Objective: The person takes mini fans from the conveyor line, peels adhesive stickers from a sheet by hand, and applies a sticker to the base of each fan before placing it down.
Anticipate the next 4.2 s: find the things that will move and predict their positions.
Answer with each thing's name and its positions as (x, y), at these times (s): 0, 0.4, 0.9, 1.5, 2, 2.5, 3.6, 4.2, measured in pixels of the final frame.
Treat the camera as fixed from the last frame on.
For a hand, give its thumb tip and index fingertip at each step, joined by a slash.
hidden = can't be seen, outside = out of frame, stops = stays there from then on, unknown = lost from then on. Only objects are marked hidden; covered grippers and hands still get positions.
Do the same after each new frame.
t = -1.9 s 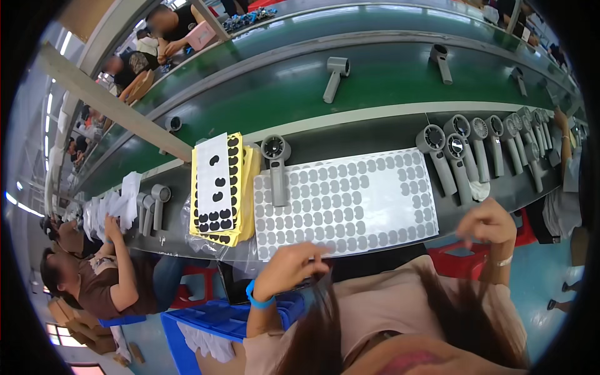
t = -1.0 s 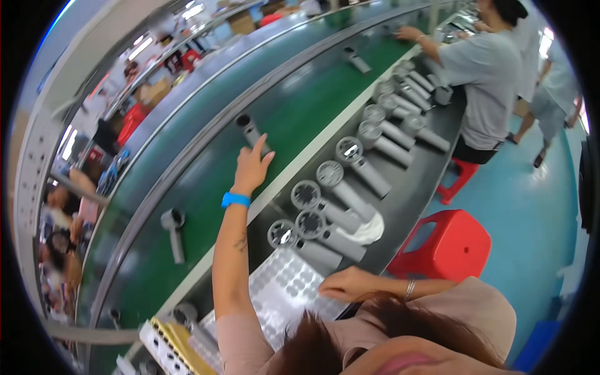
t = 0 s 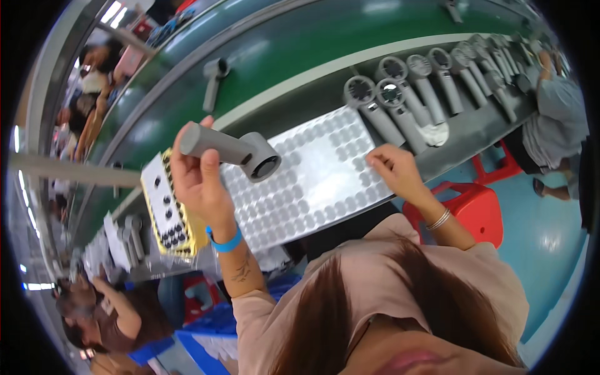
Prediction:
gray mini fan: (232, 150) (240, 216) (237, 227) (237, 236) (258, 231) stops
gray oval sticker: hidden hidden hidden (307, 155) (304, 224) (305, 226) (296, 231) (296, 231)
left hand: (209, 147)/(188, 125) (254, 215)/(233, 201) (276, 219)/(258, 207) (280, 226)/(260, 211) (304, 234)/(285, 210) (298, 238)/(282, 212) (299, 239)/(284, 213) (299, 239)/(286, 214)
right hand: (372, 161)/(371, 158) (310, 168)/(308, 163) (299, 156)/(300, 149) (310, 151)/(312, 147) (313, 219)/(313, 210) (317, 221)/(317, 213) (308, 225)/(307, 220) (307, 226)/(307, 221)

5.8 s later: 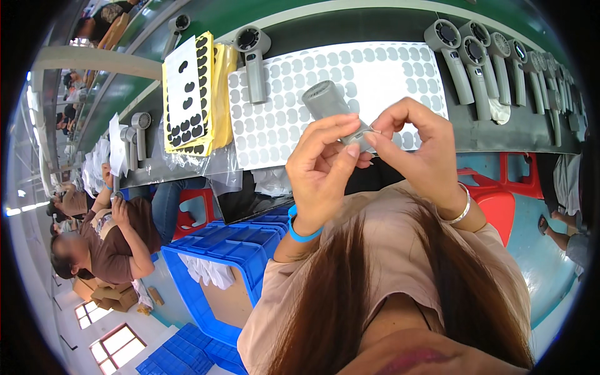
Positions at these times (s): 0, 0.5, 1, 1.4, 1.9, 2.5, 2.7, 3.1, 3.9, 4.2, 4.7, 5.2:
gray mini fan: (338, 114) (303, 89) outside outside outside stops
gray mini fan: outside outside outside outside outside outside outside outside (351, 82) (353, 84) (358, 82) (370, 94)
gray oval sticker: (364, 142) (312, 104) hidden hidden hidden hidden hidden hidden hidden hidden hidden hidden
gray oval sticker: hidden hidden hidden hidden hidden (413, 77) outside outside (391, 42) (398, 113) (397, 123) (389, 128)
left hand: (354, 145)/(355, 122) (337, 105)/(320, 80) outside outside (389, 109)/(392, 73) (390, 113)/(391, 75) (391, 113)/(390, 75) (393, 111)/(392, 75) (367, 121)/(350, 76) (369, 126)/(360, 93) (375, 129)/(363, 97) (383, 143)/(377, 104)
right hand: (374, 135)/(381, 129) (342, 116)/(331, 90) (407, 95)/(404, 85) (423, 94)/(419, 84) (418, 90)/(416, 81) (425, 82)/(422, 75) outside outside (398, 107)/(407, 66) (413, 118)/(416, 103) (410, 123)/(414, 115) (403, 128)/(404, 117)

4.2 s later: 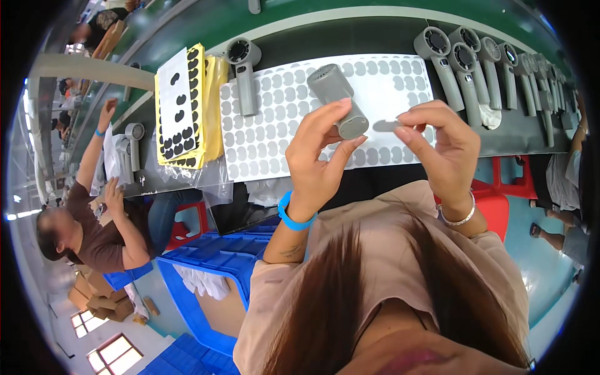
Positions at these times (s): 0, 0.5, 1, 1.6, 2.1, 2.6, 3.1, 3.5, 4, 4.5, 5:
gray mini fan: (338, 100) (344, 96) (358, 109) (367, 105) (367, 104) (367, 101) (371, 98) (375, 100) (382, 103) (340, 104) (301, 55)
gray oval sticker: (385, 126) (384, 135) (377, 141) (378, 139) (377, 139) (375, 138) (374, 139) (375, 140) (378, 141) (349, 129) (333, 93)
left hand: (357, 138)/(348, 106) (363, 141)/(351, 110) (372, 155)/(365, 117) (377, 159)/(369, 118) (374, 156)/(368, 117) (368, 150)/(366, 119) (366, 146)/(365, 120) (365, 145)/(364, 122) (370, 143)/(370, 127) (345, 128)/(336, 115) (306, 96)/(307, 82)
right hand: (400, 130)/(403, 115) (398, 135)/(402, 127) (391, 140)/(392, 129) (393, 140)/(397, 133) (393, 140)/(396, 134) (391, 140)/(394, 131) (390, 140)/(393, 131) (390, 140)/(393, 134) (397, 141)/(402, 140) (350, 134)/(340, 106) (345, 77)/(319, 58)

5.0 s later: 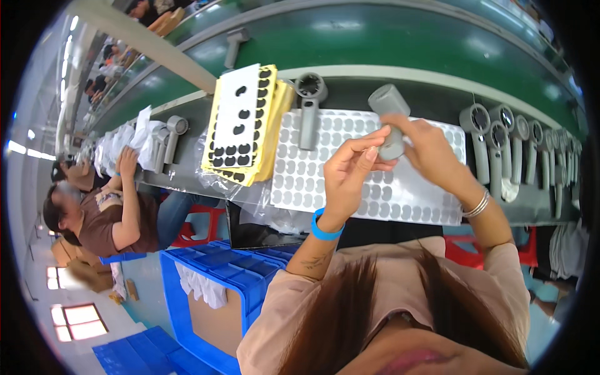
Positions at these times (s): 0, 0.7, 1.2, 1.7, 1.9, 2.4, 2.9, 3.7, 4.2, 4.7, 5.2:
gray mini fan: (390, 120) (433, 43) stops
gray mini fan: (479, 141) (479, 141) (479, 141) (479, 141) (479, 141) (479, 141) (479, 141) (460, 131) (404, 165) (401, 169) (402, 169)
gray oval sticker: hidden hidden hidden hidden hidden hidden (456, 176) (500, 204) (435, 200) (415, 200) (418, 199)
left hand: (375, 152)/(378, 139) (380, 184)/(379, 158) (430, 201)/(431, 161) (431, 201)/(427, 141) (430, 200)/(425, 141) (431, 201)/(424, 143) (434, 199)/(430, 143) (461, 163)/(474, 161) (409, 185)/(410, 167) (409, 206)/(404, 176) (406, 207)/(406, 179)
right hand: (403, 138)/(387, 117) (431, 97)/(421, 78) (453, 171)/(454, 163) (438, 148)/(443, 144) (437, 149)/(441, 146) (440, 148)/(442, 145) (463, 175)/(466, 173) (506, 208)/(510, 206) (448, 200)/(457, 180) (427, 201)/(443, 180) (431, 199)/(447, 179)

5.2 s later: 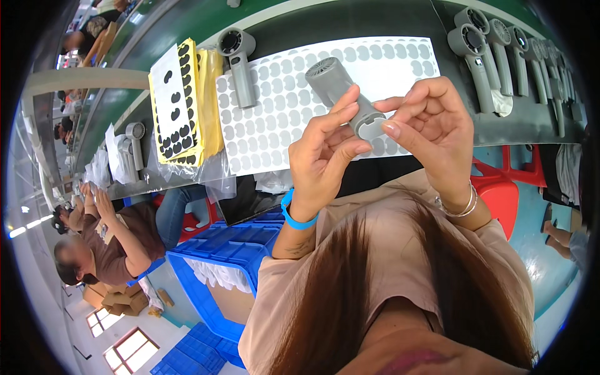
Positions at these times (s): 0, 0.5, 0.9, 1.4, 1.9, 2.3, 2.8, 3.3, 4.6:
gray mini fan: (344, 97) (346, 96) (347, 95) (348, 95) (349, 96) (336, 94) (327, 9) outside outside
gray mini fan: (239, 66) (239, 66) (239, 66) (239, 66) (239, 66) (239, 66) (239, 66) (239, 66) (321, 63)
gray oval sticker: (371, 129) (372, 128) (373, 127) (373, 128) (375, 130) (314, 129) (328, 29) outside hidden
left hand: (364, 142)/(353, 108) (365, 138)/(356, 108) (366, 138)/(357, 108) (368, 139)/(358, 109) (367, 139)/(360, 110) (310, 127)/(319, 104) (356, 43)/(337, 12) outside (322, 85)/(298, 57)

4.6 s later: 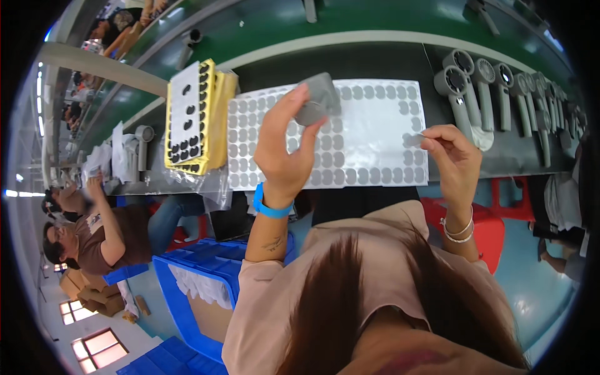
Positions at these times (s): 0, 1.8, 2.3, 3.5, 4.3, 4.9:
gray mini fan: (317, 99) (346, 128) (346, 127) (347, 125) (331, 126) (318, 118)
gray oval sticker: (413, 141) (367, 159) hidden (369, 157) (333, 151) (318, 138)
left hand: (316, 118)/(299, 93) (361, 172)/(361, 138) (362, 170)/(362, 138) (364, 163)/(363, 140) (340, 151)/(338, 134) (285, 111)/(319, 121)
right hand: (424, 142)/(425, 133) (379, 163)/(384, 157) unknown

